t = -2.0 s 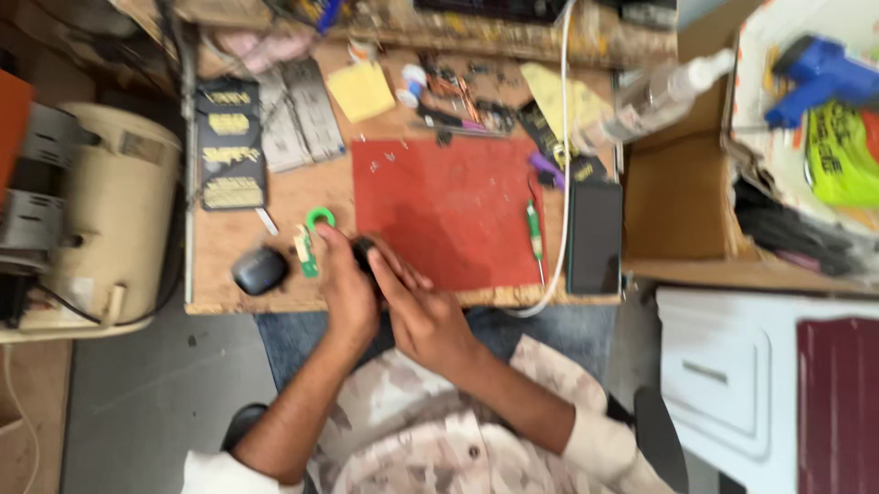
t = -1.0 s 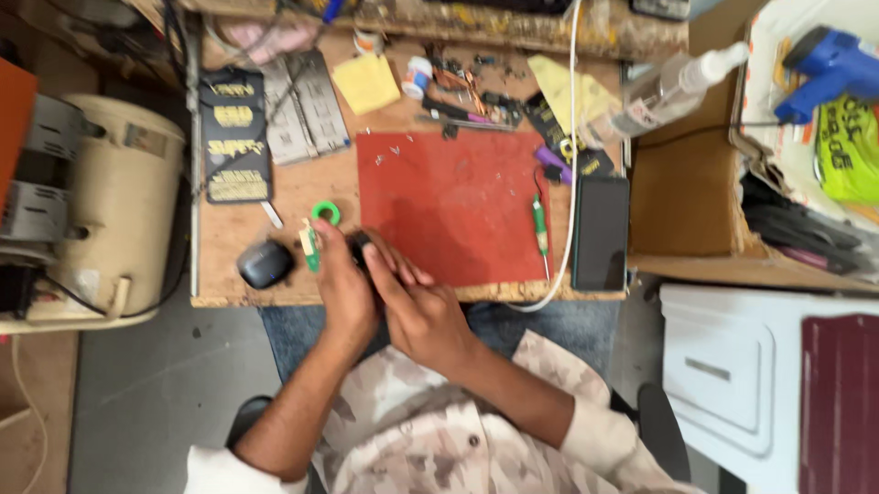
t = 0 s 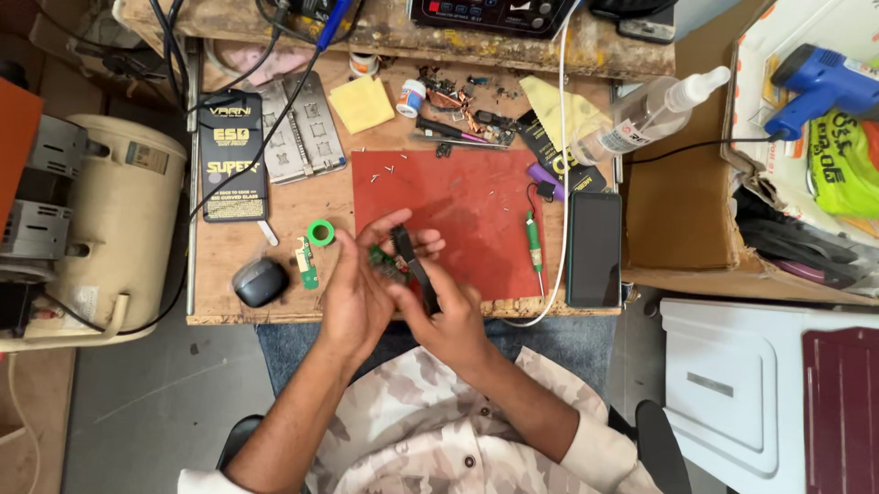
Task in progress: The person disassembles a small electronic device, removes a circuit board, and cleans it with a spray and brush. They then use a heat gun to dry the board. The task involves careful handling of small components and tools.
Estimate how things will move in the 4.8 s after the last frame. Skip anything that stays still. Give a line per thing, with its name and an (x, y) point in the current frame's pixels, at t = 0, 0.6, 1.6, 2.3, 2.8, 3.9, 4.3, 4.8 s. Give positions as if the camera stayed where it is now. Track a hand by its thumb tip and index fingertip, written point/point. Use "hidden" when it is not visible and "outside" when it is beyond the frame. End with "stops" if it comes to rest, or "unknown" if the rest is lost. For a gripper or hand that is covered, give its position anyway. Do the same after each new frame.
small green circuit board: (386, 259) (351, 262) hidden (366, 269) hidden (375, 244) (396, 235) (435, 238)
black cleaning brush: (415, 269) (416, 274) (344, 266) (378, 289) (379, 279) (474, 168) (487, 162) (487, 162)
left hand: (333, 232)/(406, 222) (311, 223)/(378, 222) (314, 234)/(363, 270) (326, 236)/(391, 276) (325, 249)/(396, 283) (353, 223)/(386, 208) (396, 252)/(388, 184) (404, 251)/(400, 207)
right hand: (398, 288)/(412, 261) (418, 297)/(424, 261) (383, 309)/(366, 267) (398, 324)/(385, 284) (405, 313)/(394, 276) (473, 182)/(475, 146) (442, 218)/(444, 182) (453, 235)/(448, 225)

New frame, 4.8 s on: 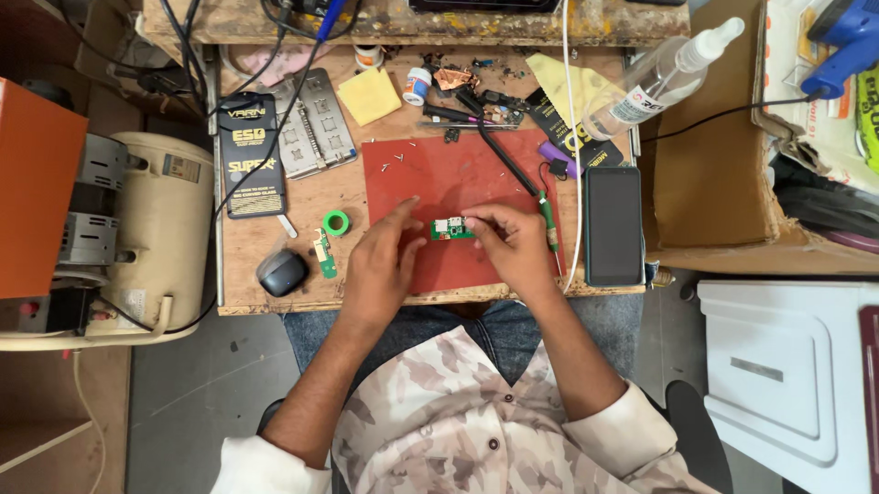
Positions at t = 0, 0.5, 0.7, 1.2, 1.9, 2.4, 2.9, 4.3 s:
black hot air gun: hidden outside outside outside hidden hidden outside (454, 297)
left hand: (419, 242)/(412, 198) outside outside outside outside outside (49, 389)/(42, 370) outside
right hand: (469, 224)/(464, 214) (480, 214)/(480, 203) (481, 215)/(482, 202) (478, 215)/(481, 201) (480, 219)/(484, 197) (475, 222)/(479, 200) (307, 490)/outside (439, 374)/(419, 354)

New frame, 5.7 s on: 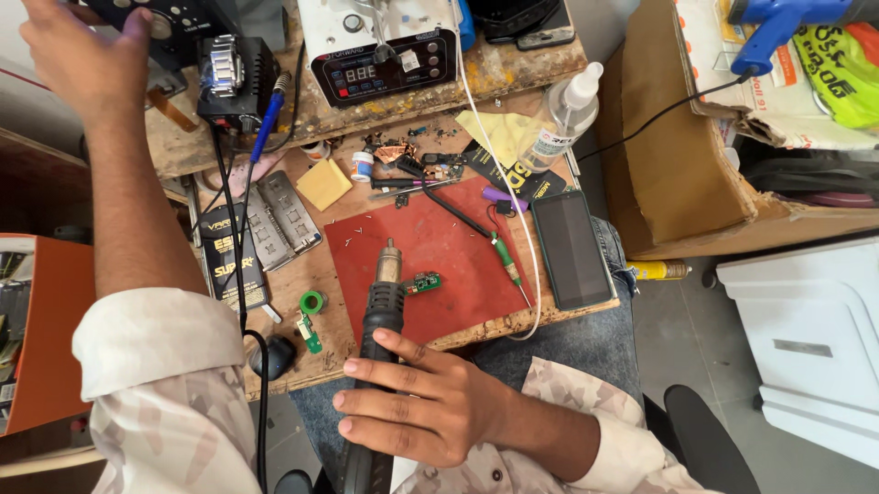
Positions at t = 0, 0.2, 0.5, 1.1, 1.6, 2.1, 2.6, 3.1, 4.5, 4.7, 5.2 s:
black hot air gun: (378, 364) (380, 362) (378, 366) (373, 373) (332, 467) (336, 452) (331, 257) (427, 290) outside outside (265, 435)
left hand: (136, 32)/outside (130, 31)/outside (126, 28)/outside (94, 55)/(47, 19) (262, 174)/(391, 168) (263, 189)/(403, 190) (140, 452)/(158, 415) (291, 318)/(363, 266) (304, 314)/(373, 263) (304, 313)/(373, 265) (290, 363)/(306, 323)

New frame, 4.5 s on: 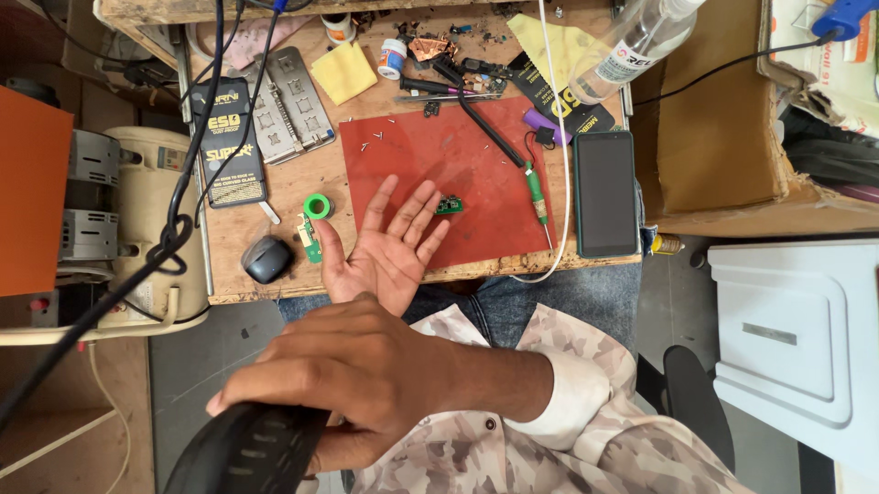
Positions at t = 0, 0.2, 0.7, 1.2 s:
black hot air gun: (268, 425) (269, 424) (279, 345) (161, 221)
left hand: (312, 220)/(395, 176) (312, 219)/(396, 178) (296, 272)/(314, 230) (244, 269)/(202, 179)
right hand: (276, 444)/(235, 392) (278, 447)/(239, 389) (280, 362)/(237, 311) (461, 97)/(432, 75)

